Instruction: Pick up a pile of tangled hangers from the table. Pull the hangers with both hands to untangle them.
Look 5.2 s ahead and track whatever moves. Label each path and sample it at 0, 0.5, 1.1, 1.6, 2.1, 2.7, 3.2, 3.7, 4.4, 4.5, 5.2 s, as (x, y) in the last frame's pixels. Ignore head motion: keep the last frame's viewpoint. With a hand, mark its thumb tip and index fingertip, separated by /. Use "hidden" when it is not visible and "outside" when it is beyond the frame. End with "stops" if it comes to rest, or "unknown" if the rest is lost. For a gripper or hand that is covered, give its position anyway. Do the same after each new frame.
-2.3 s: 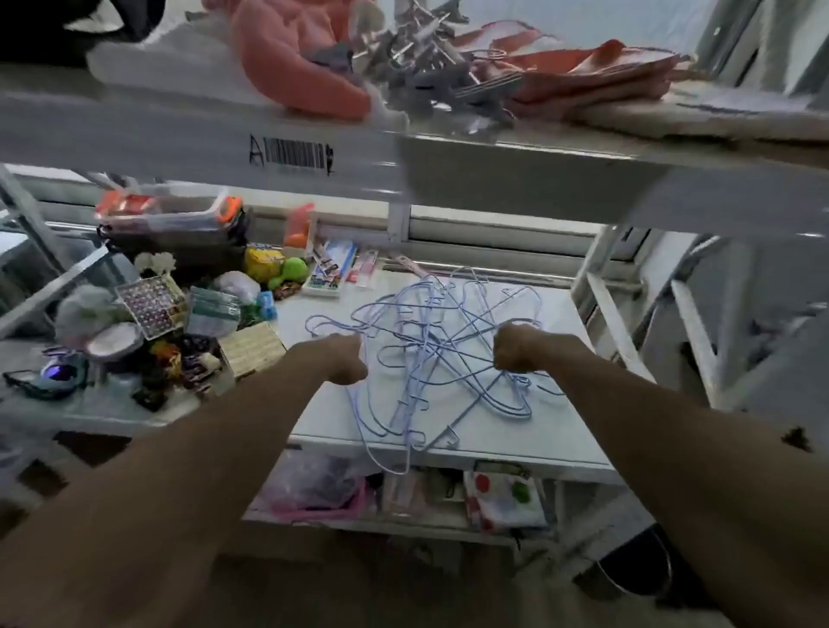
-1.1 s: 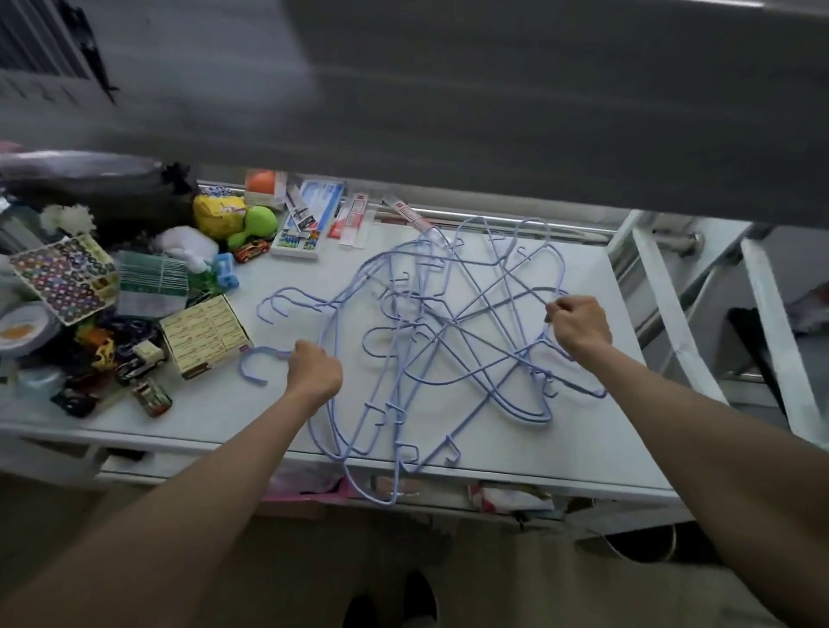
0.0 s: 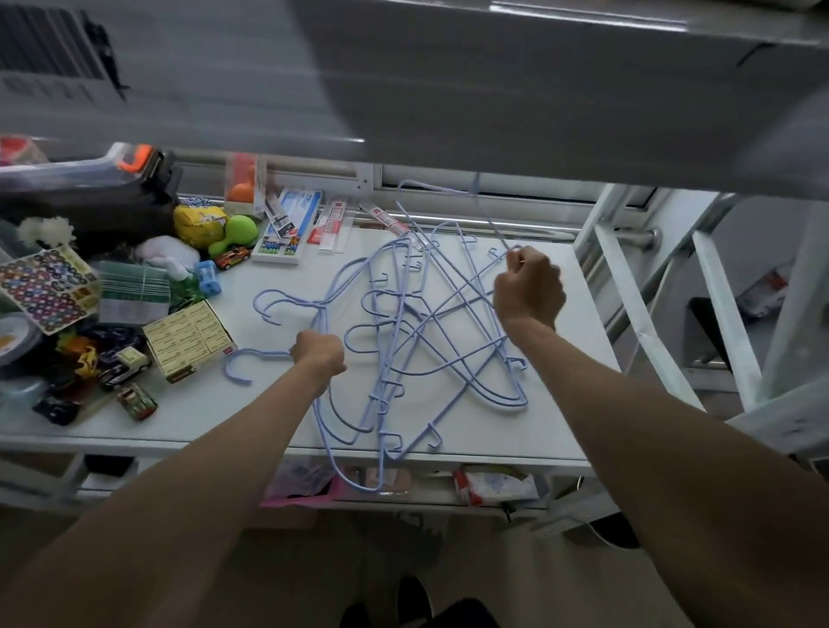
blue wire hanger: (460, 253) (381, 348) (365, 328) (321, 350) (318, 346) (348, 348) (349, 347) (351, 349) (352, 354) (352, 355) (353, 343)
blue wire hanger: hidden hidden (416, 332) (410, 331) (416, 311) (476, 276) (362, 335) (358, 345) (355, 352) (356, 354) hidden
blue wire hanger: (460, 324) (460, 324) (460, 324) (460, 324) (460, 324) (460, 324) (460, 324) (460, 324) (460, 324) (460, 324) (493, 322)
left hand: (331, 345)/(332, 348) (234, 270)/(289, 285) (241, 307)/(266, 308) (171, 331)/(208, 326) (175, 331)/(205, 320) (204, 329)/(242, 324) (205, 347)/(253, 346) (222, 331)/(250, 335) (237, 339)/(225, 349) (235, 339)/(225, 350) (225, 322)/(207, 341)
right hand: (520, 253)/(514, 261) (369, 371)/(381, 383) (433, 343)/(433, 347) (395, 339)/(402, 338) (453, 316)/(452, 327) (515, 288)/(509, 297) (398, 326)/(405, 339) (404, 345)/(407, 356) (394, 355)/(390, 363) (390, 351)/(388, 362) (503, 352)/(528, 354)

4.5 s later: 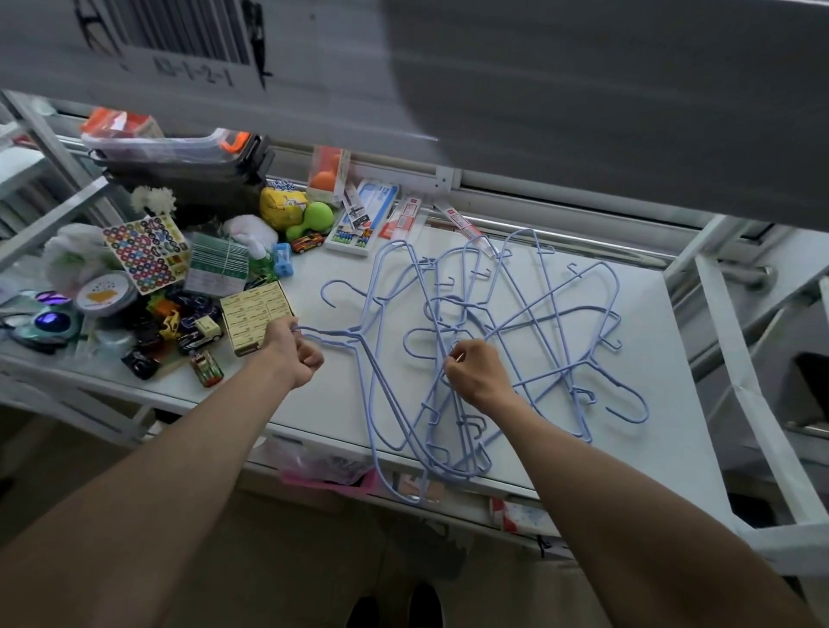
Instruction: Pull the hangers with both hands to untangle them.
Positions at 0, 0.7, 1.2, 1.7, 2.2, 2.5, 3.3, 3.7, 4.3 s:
blue wire hanger: (409, 359) (413, 347) (420, 355) (449, 348) (449, 350) (449, 350) (446, 356) (420, 354) (413, 351)
blue wire hanger: (552, 343) (567, 350) (566, 334) (533, 277) (453, 359) (452, 355) hidden hidden hidden
left hand: (300, 325)/(290, 335) (294, 307)/(277, 326) (309, 316)/(287, 328) (335, 317)/(328, 330) (332, 305)/(343, 319) (341, 324)/(336, 334) (338, 315)/(328, 333) (301, 322)/(279, 337) (289, 320)/(270, 332)
right hand: (450, 362)/(446, 372) (570, 382)/(598, 389) (608, 343)/(593, 337) (544, 286)/(529, 293) (435, 353)/(432, 344) (417, 360)/(418, 337) (487, 362)/(488, 363) (521, 337)/(520, 348) (549, 352)/(552, 348)

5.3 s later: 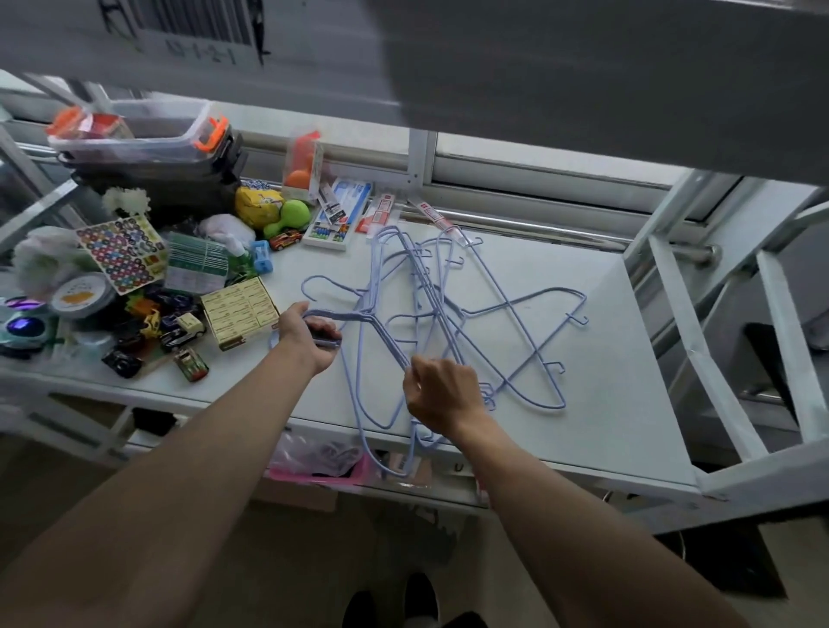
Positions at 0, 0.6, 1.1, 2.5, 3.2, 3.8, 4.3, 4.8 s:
blue wire hanger: (417, 334) (413, 335) (402, 319) (407, 338) (407, 340) (393, 344) (370, 325) (388, 313)
blue wire hanger: (482, 321) (482, 321) (477, 316) (444, 284) (412, 337) hidden hidden hidden
blue wire hanger: (392, 324) (392, 324) (392, 324) (392, 324) (392, 324) (392, 324) (383, 324) (440, 299)
left hand: (313, 306)/(310, 320) (302, 315)/(292, 323) (280, 301)/(266, 309) (296, 311)/(293, 322) (292, 306)/(289, 323) (278, 318)/(264, 323) (232, 291)/(212, 305) (246, 272)/(230, 289)
right hand: (411, 366)/(417, 371) (500, 349)/(513, 345) (482, 366)/(533, 335) (436, 334)/(487, 317) (445, 332)/(461, 354) (452, 322)/(455, 347) (424, 347)/(428, 345) (492, 326)/(483, 339)

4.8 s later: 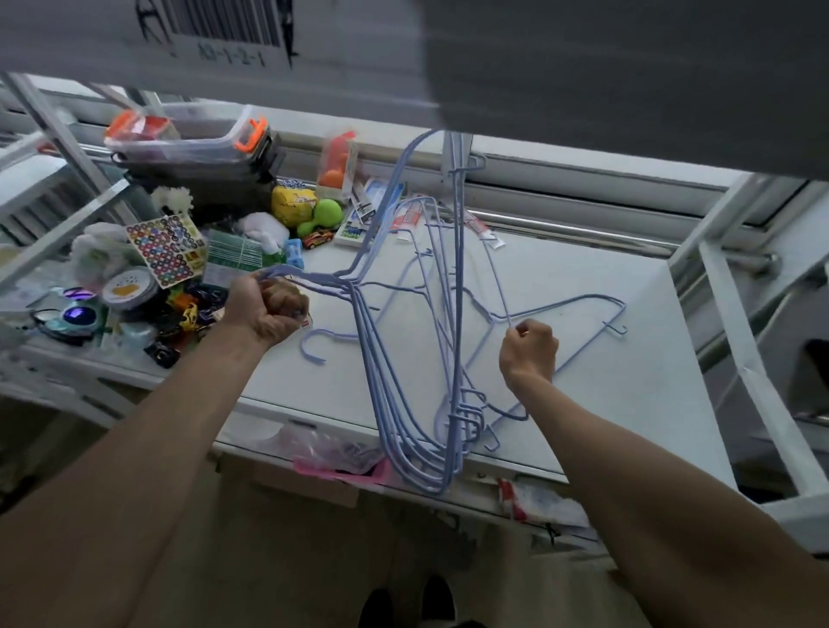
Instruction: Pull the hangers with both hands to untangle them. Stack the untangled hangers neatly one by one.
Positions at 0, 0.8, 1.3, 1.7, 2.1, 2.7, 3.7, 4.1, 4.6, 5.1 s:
blue wire hanger: (412, 317) (422, 364) (424, 366) (421, 363) (427, 360) (405, 333) (401, 343) (436, 343) (436, 355) (435, 359)
blue wire hanger: (466, 304) (608, 297) (446, 318) (426, 357) hidden hidden hidden hidden hidden hidden
blue wire hanger: (408, 359) (408, 359) (408, 359) (408, 359) (408, 359) (408, 359) (458, 330) (545, 327) (615, 317) (526, 311)
left hand: (275, 272)/(258, 289) (313, 317)/(298, 330) (311, 327)/(308, 335) (309, 311)/(314, 323) (313, 319)/(305, 333) (270, 297)/(260, 308) (274, 302)/(257, 315) (314, 305)/(304, 316) (319, 312)/(315, 322) (321, 319)/(321, 320)
right hand: (520, 334)/(510, 347) (653, 337)/(639, 338) (497, 339)/(488, 351) (474, 364)/(474, 371) (463, 345)/(469, 370) (463, 332)/(458, 353) (499, 331)/(493, 347) (591, 335)/(579, 348) (657, 336)/(645, 344) (563, 322)/(557, 332)

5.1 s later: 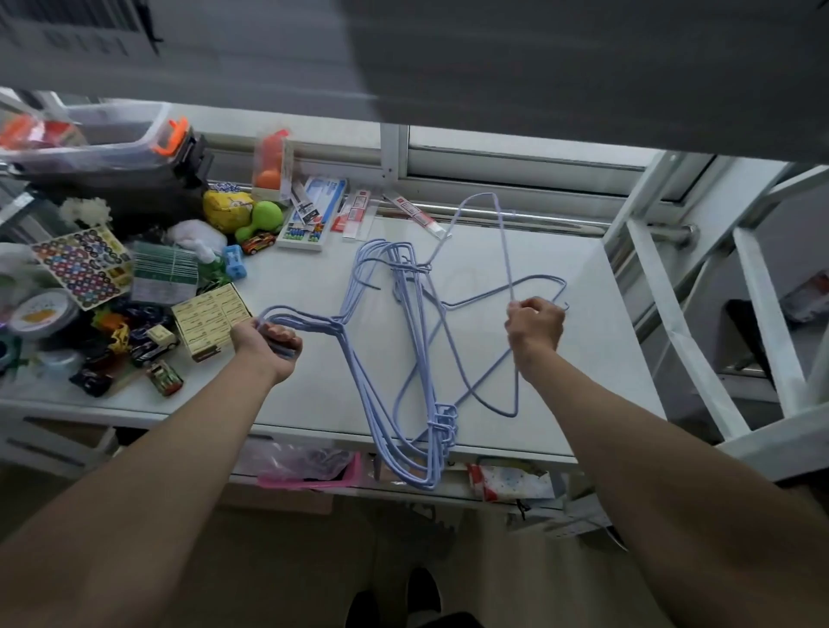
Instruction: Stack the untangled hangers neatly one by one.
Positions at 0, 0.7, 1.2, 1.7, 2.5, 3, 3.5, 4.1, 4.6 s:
blue wire hanger: (473, 298) (396, 341) hidden hidden hidden hidden hidden hidden hidden
blue wire hanger: (474, 339) (474, 339) (475, 340) (502, 332) (549, 317) (532, 283) (407, 325) (396, 356) hidden
left hand: (269, 324)/(268, 326) (268, 316)/(272, 320) (274, 323)/(262, 333) (265, 328)/(260, 335) (268, 336)/(265, 338) (270, 338)/(266, 341) (267, 336)/(266, 341) (261, 339)/(279, 339) (269, 338)/(278, 334)
right hand: (511, 306)/(506, 315) (430, 333)/(435, 357) (485, 372)/(507, 375) (510, 359)/(537, 353) (584, 340)/(584, 339) (553, 324)/(543, 306) (454, 342)/(436, 333) (436, 355)/(431, 361) (428, 362)/(432, 359)

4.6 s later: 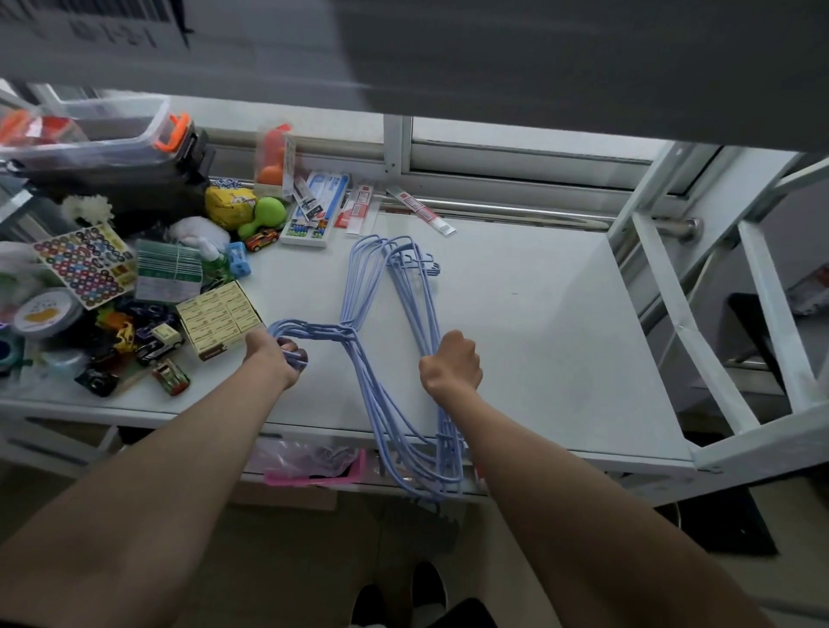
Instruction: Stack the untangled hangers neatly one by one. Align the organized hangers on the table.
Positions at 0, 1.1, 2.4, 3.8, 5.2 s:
left hand: (275, 336)/(285, 333) (282, 358)/(276, 353) (283, 353)/(292, 336) (291, 330)/(299, 318) (310, 337)/(312, 318)
right hand: (437, 359)/(441, 356) (444, 354)/(436, 339) (417, 257)/(411, 245) (434, 265)/(432, 258) (417, 299)/(430, 295)

